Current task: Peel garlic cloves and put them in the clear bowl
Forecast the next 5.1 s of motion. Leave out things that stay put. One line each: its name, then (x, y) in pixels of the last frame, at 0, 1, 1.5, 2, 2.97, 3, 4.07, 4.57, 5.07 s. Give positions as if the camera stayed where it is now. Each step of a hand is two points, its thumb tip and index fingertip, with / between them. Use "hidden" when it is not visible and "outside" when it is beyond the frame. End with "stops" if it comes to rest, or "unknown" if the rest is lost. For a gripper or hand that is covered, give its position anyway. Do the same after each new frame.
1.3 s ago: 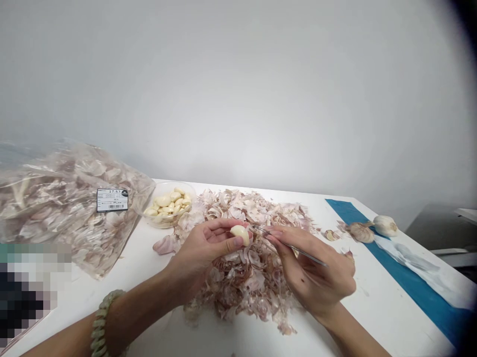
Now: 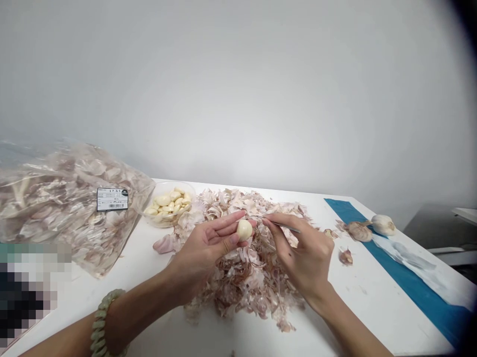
metal tweezers: (277, 224) (287, 243) (285, 249) (285, 253) (282, 211) (283, 210) (316, 202) (355, 204) (370, 230)
pale peeled garlic clove: (244, 229) (241, 228) (241, 228) (239, 223) (221, 202) (216, 196) hidden hidden hidden
left hand: (247, 233)/(247, 211) (245, 231)/(247, 215) (244, 232)/(245, 215) (241, 226)/(240, 208) (219, 207)/(213, 192) (214, 204)/(209, 189) (164, 191)/(171, 194) (171, 184)/(167, 173) (178, 198)/(161, 184)
right hand: (271, 222)/(266, 220) (266, 240)/(265, 233) (266, 242)/(263, 239) (266, 246)/(263, 244) (270, 211)/(268, 212) (271, 211)/(269, 211) (329, 193)/(305, 193) (374, 194)/(347, 189) (359, 229)/(357, 232)

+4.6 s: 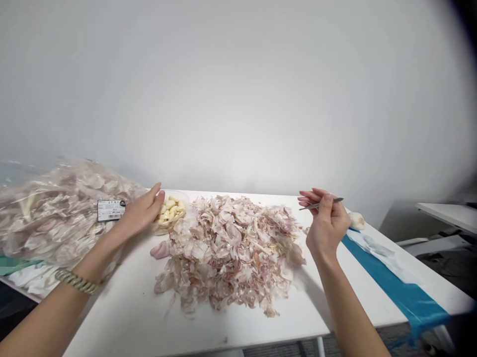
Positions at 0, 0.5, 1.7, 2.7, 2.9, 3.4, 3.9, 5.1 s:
metal tweezers: (320, 204) (340, 226) hidden (250, 217) (250, 217) (263, 212) (263, 225) (271, 216)
pinkish-brown garlic clove: (323, 250) (323, 250) (250, 202) (233, 219) (225, 213) (225, 219) (229, 223) (231, 219)
left hand: (166, 193)/(162, 184) (173, 206)/(156, 193) (180, 199)/(179, 192) (228, 222)/(233, 213) (222, 214)/(222, 208) (221, 216)/(226, 208) (230, 224)/(232, 212) (231, 222)/(236, 213)
right hand: (332, 195)/(315, 192) (331, 225)/(331, 228) (248, 196)/(250, 210) (241, 212)/(230, 236) (244, 210)/(230, 223) (261, 205)/(253, 214) (249, 226)/(248, 220) (258, 219)/(254, 218)

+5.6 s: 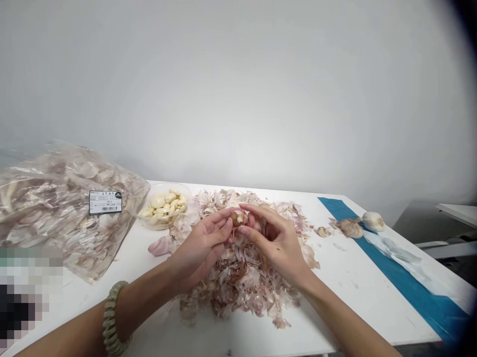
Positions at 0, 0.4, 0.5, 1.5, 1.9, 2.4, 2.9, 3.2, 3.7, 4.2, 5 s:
metal tweezers: hidden hidden hidden hidden (273, 227) (266, 225) (265, 217) (262, 217) (263, 218) (264, 222) (272, 216)
left hand: (237, 221)/(241, 208) (241, 229)/(241, 214) (242, 227)/(243, 213) (235, 219)/(236, 202) (237, 222)/(231, 198) (239, 231)/(238, 202) (240, 230)/(229, 194) (242, 232)/(238, 203) (241, 232)/(242, 204) (240, 231)/(241, 203) (235, 225)/(240, 212)
right hand: (242, 228)/(239, 207) (243, 228)/(239, 211) (247, 227)/(240, 211) (249, 224)/(244, 203) (245, 221)/(238, 212) (236, 232)/(233, 219) (245, 214)/(235, 217) (245, 217)/(241, 230) (244, 219)/(232, 221) (237, 229)/(230, 223) (252, 213)/(243, 213)

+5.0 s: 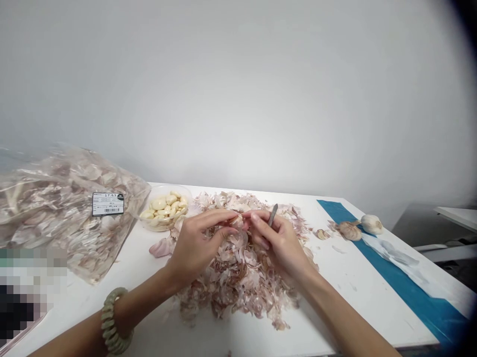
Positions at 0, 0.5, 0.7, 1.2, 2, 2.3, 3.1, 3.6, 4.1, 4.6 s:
metal tweezers: (271, 218) (284, 220) (275, 222) (275, 226) (275, 234) (277, 234) (286, 234) (277, 227) (276, 224) (276, 222)
pinkish-brown garlic clove: (238, 220) (237, 223) (237, 224) (237, 223) (235, 225) (236, 224) (222, 213) (234, 222) stops
left hand: (235, 227)/(241, 214) (238, 231)/(242, 217) (236, 229)/(242, 217) (233, 228)/(242, 217) (225, 227)/(238, 221) (227, 229)/(239, 220) (223, 217)/(225, 206) (229, 227)/(239, 216) stops
right hand: (252, 215)/(244, 215) (290, 206)/(258, 205) (269, 218)/(253, 221) (258, 229)/(258, 222) (261, 233)/(258, 238) (261, 233)/(259, 236) (267, 233)/(266, 235) (260, 230)/(260, 224) stops

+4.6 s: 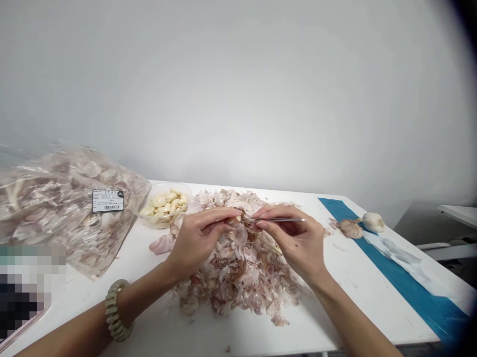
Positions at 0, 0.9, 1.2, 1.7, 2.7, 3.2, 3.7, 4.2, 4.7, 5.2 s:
metal tweezers: (276, 219) (275, 220) (276, 223) (273, 228) (272, 217) (272, 219) (270, 221) (273, 228) (274, 229) (268, 233)
pinkish-brown garlic clove: (236, 220) (236, 219) (237, 219) (228, 216) (233, 217) (235, 219) (235, 219) (232, 217) (234, 218) (221, 206)
left hand: (227, 223)/(241, 213) (230, 222)/(239, 213) (231, 224)/(239, 215) (232, 217)/(230, 207) (232, 221)/(238, 211) (230, 223)/(239, 213) (229, 223)/(238, 216) (233, 222)/(233, 212) (235, 218)/(235, 209) (222, 202)/(228, 209)
right hand: (259, 223)/(260, 219) (261, 223)/(260, 221) (262, 224)/(261, 223) (258, 229)/(256, 230) (257, 220)/(257, 215) (259, 221)/(258, 217) (258, 221)/(259, 222) (258, 228)/(258, 229) (258, 229)/(256, 231) (249, 237)/(247, 238)

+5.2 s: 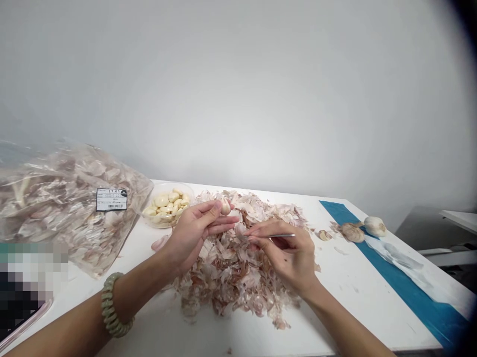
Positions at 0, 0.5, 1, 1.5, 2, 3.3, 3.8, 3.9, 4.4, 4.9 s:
metal tweezers: (271, 235) (276, 222) (274, 222) (276, 225) (275, 225) (268, 224) (268, 220) (269, 219) (271, 215) (275, 218)
pinkish-brown garlic clove: (224, 207) (235, 217) (237, 221) (239, 220) (239, 220) (225, 207) (228, 211) (230, 213) (229, 212) (234, 215)
left hand: (225, 203)/(231, 210) (239, 220)/(238, 211) (240, 225)/(244, 214) (240, 224)/(245, 213) (240, 225)/(245, 214) (224, 202)/(233, 211) (228, 208)/(236, 216) (229, 209)/(236, 218) (229, 209)/(236, 217) (237, 217)/(236, 210)
right hand: (253, 239)/(250, 239) (262, 223)/(263, 218) (261, 224)/(260, 220) (263, 226)/(262, 224) (262, 226)/(260, 224) (256, 228)/(254, 226) (257, 223)/(257, 219) (257, 221)/(257, 218) (259, 218)/(260, 212) (265, 219)/(263, 213)

